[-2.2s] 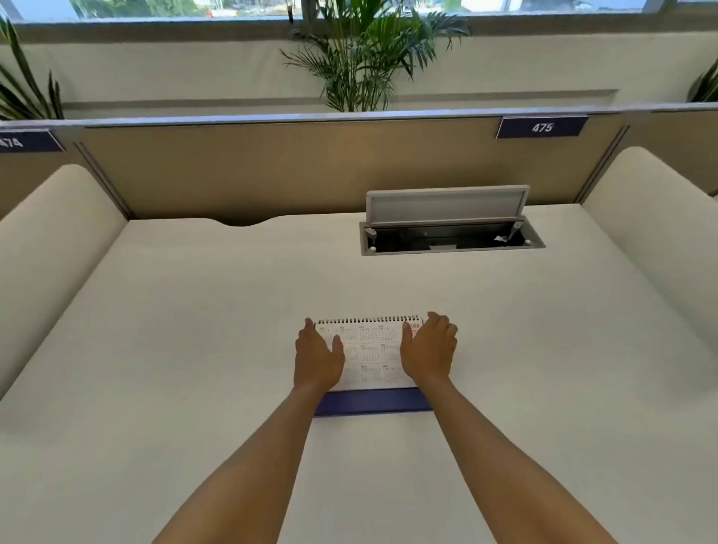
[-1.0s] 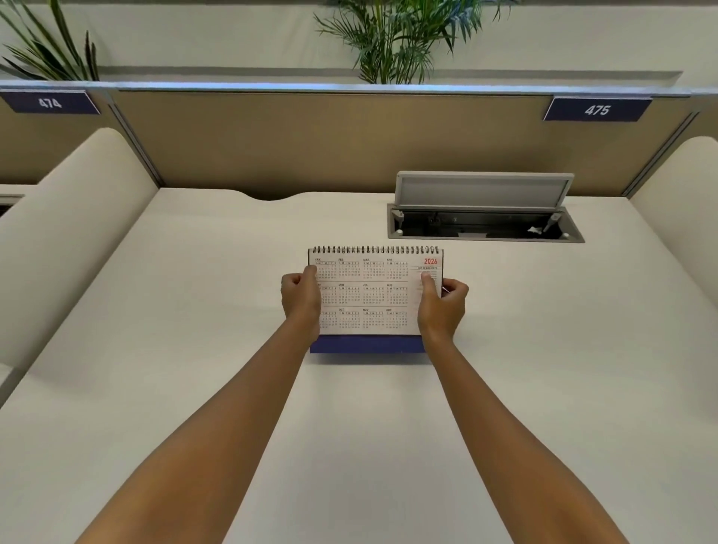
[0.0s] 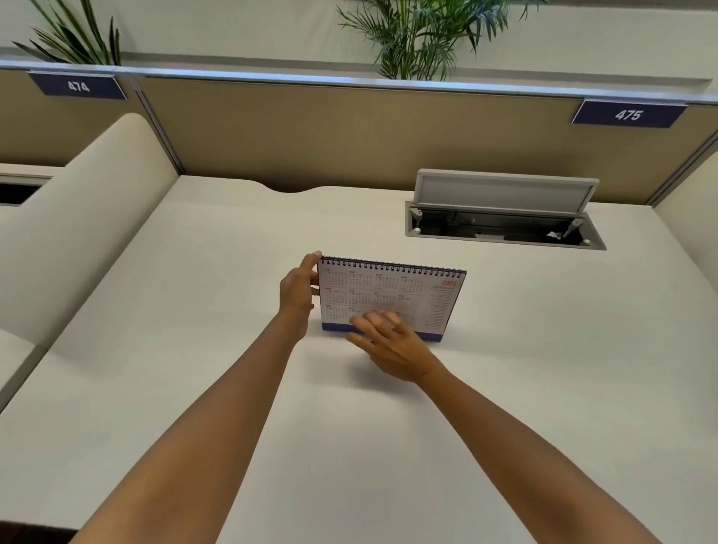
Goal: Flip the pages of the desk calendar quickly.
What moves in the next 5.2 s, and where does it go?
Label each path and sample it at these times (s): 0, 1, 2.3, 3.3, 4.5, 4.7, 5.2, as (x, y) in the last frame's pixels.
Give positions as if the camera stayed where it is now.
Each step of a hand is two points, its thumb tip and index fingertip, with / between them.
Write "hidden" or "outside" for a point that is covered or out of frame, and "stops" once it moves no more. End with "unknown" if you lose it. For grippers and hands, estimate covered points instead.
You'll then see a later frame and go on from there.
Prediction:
left hand: (318, 253)/(326, 277) (323, 254)/(331, 268) (325, 251)/(320, 249) (327, 251)/(332, 259) (327, 248)/(335, 259) (327, 247)/(333, 261) (328, 248)/(332, 254)
right hand: (370, 342)/(353, 332) (372, 331)/(358, 336) (362, 326)/(351, 312) (376, 319)/(366, 318) (347, 277)/(354, 256) (359, 343)/(352, 322) (361, 328)/(359, 319)

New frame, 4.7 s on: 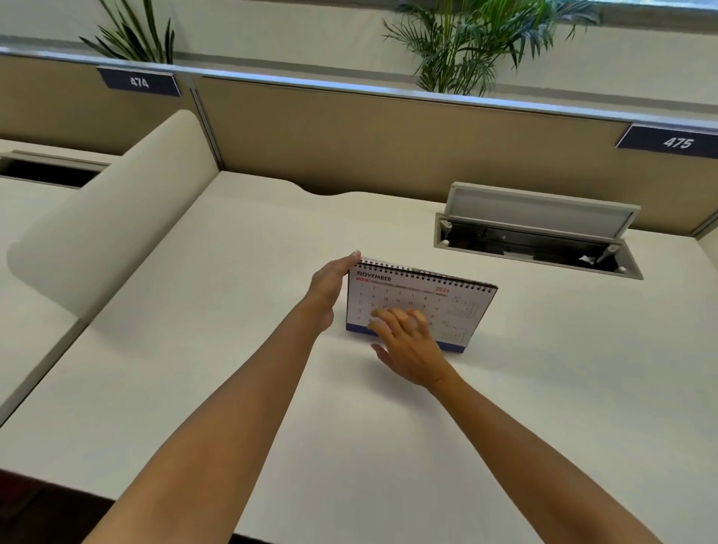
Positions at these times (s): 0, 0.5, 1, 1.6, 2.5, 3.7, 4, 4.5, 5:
left hand: (360, 251)/(363, 265) (361, 252)/(363, 258) (361, 253)/(358, 255) (342, 242)/(355, 253) (358, 253)/(344, 259) (359, 253)/(344, 264) (351, 247)/(349, 261) (352, 244)/(357, 251) (357, 254)/(350, 256)
right hand: (381, 348)/(376, 327) (385, 334)/(384, 325) (385, 328)/(396, 318) (385, 238)/(396, 223) (375, 316)/(374, 306) (387, 338)/(397, 332) (401, 295)/(407, 270) (407, 180)/(409, 142) (378, 323)/(372, 311)

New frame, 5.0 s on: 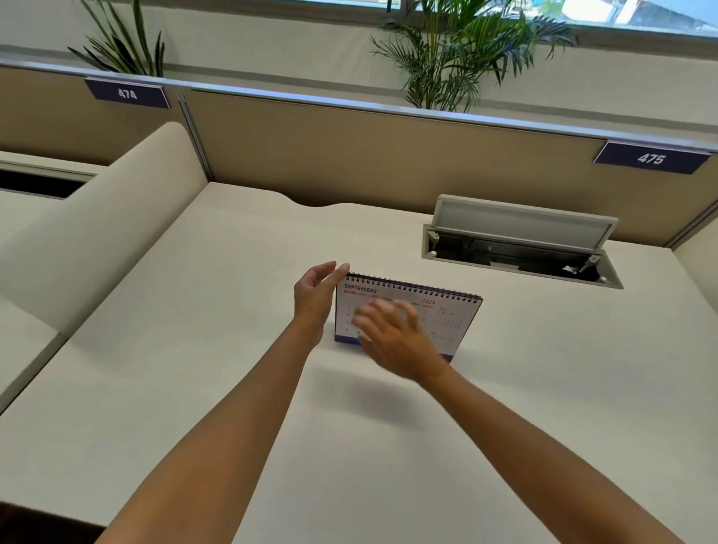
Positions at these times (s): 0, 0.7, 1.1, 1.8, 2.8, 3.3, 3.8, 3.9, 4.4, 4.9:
left hand: (345, 266)/(338, 268) (347, 269)/(344, 276) (347, 266)/(346, 274) (332, 252)/(349, 263) (348, 263)/(346, 271) (350, 261)/(344, 268) (350, 261)/(347, 268) (351, 260)/(347, 268) (334, 246)/(355, 263) (355, 262)/(355, 273)
right hand: (366, 335)/(360, 322) (380, 346)/(376, 345) (386, 350)/(380, 351) (388, 245)/(402, 243) (379, 366)/(358, 345) (379, 334)/(375, 333) (372, 343)/(380, 330) (374, 333)/(385, 320) (400, 203)/(409, 189) (387, 199)/(397, 184)

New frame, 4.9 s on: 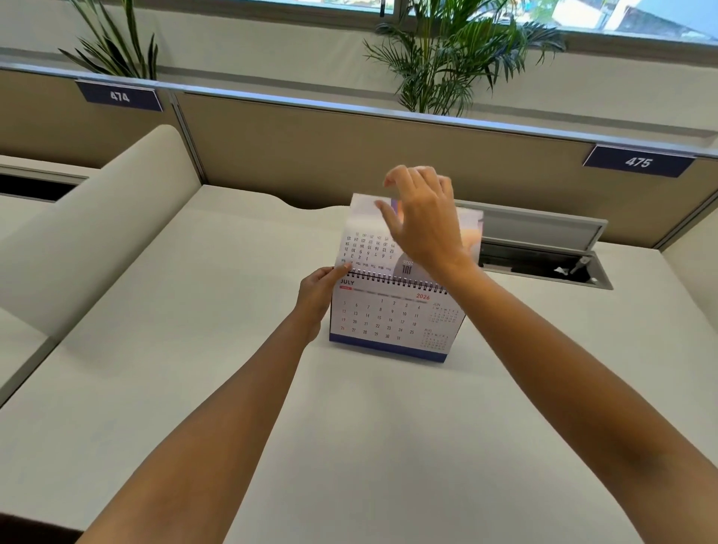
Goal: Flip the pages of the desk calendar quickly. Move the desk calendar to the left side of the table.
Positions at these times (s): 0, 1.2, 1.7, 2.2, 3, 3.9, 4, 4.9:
spiral-bound desk calendar with blue base: (394, 317) (397, 314) (397, 314) (395, 318) (396, 315) (394, 314) (394, 314) (379, 311)
left hand: (348, 265)/(348, 276) (348, 263)/(343, 277) (347, 260)/(340, 271) (325, 243)/(349, 252) (344, 264)/(338, 271) (343, 260)/(342, 281) (344, 260)/(337, 288) (297, 265)/(334, 276)
right hand: (379, 202)/(389, 187) (391, 335)/(391, 341) (374, 337)/(383, 327) (396, 215)/(402, 200) (393, 284)/(392, 278) (435, 318)/(462, 303) (435, 320)/(460, 307) (430, 319)/(442, 304)

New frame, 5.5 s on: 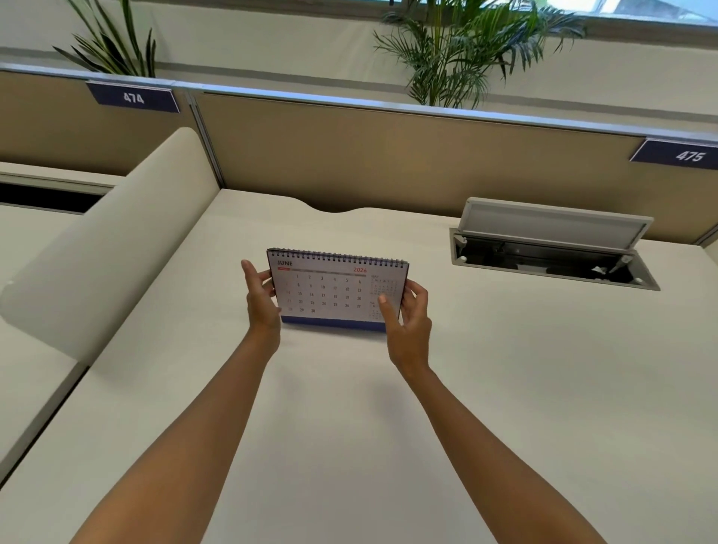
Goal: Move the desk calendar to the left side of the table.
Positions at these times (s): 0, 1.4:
spiral-bound desk calendar with blue base: (337, 290) (224, 259)
left hand: (244, 262)/(280, 270) (155, 236)/(169, 243)
right hand: (381, 295)/(398, 281) (243, 305)/(279, 254)

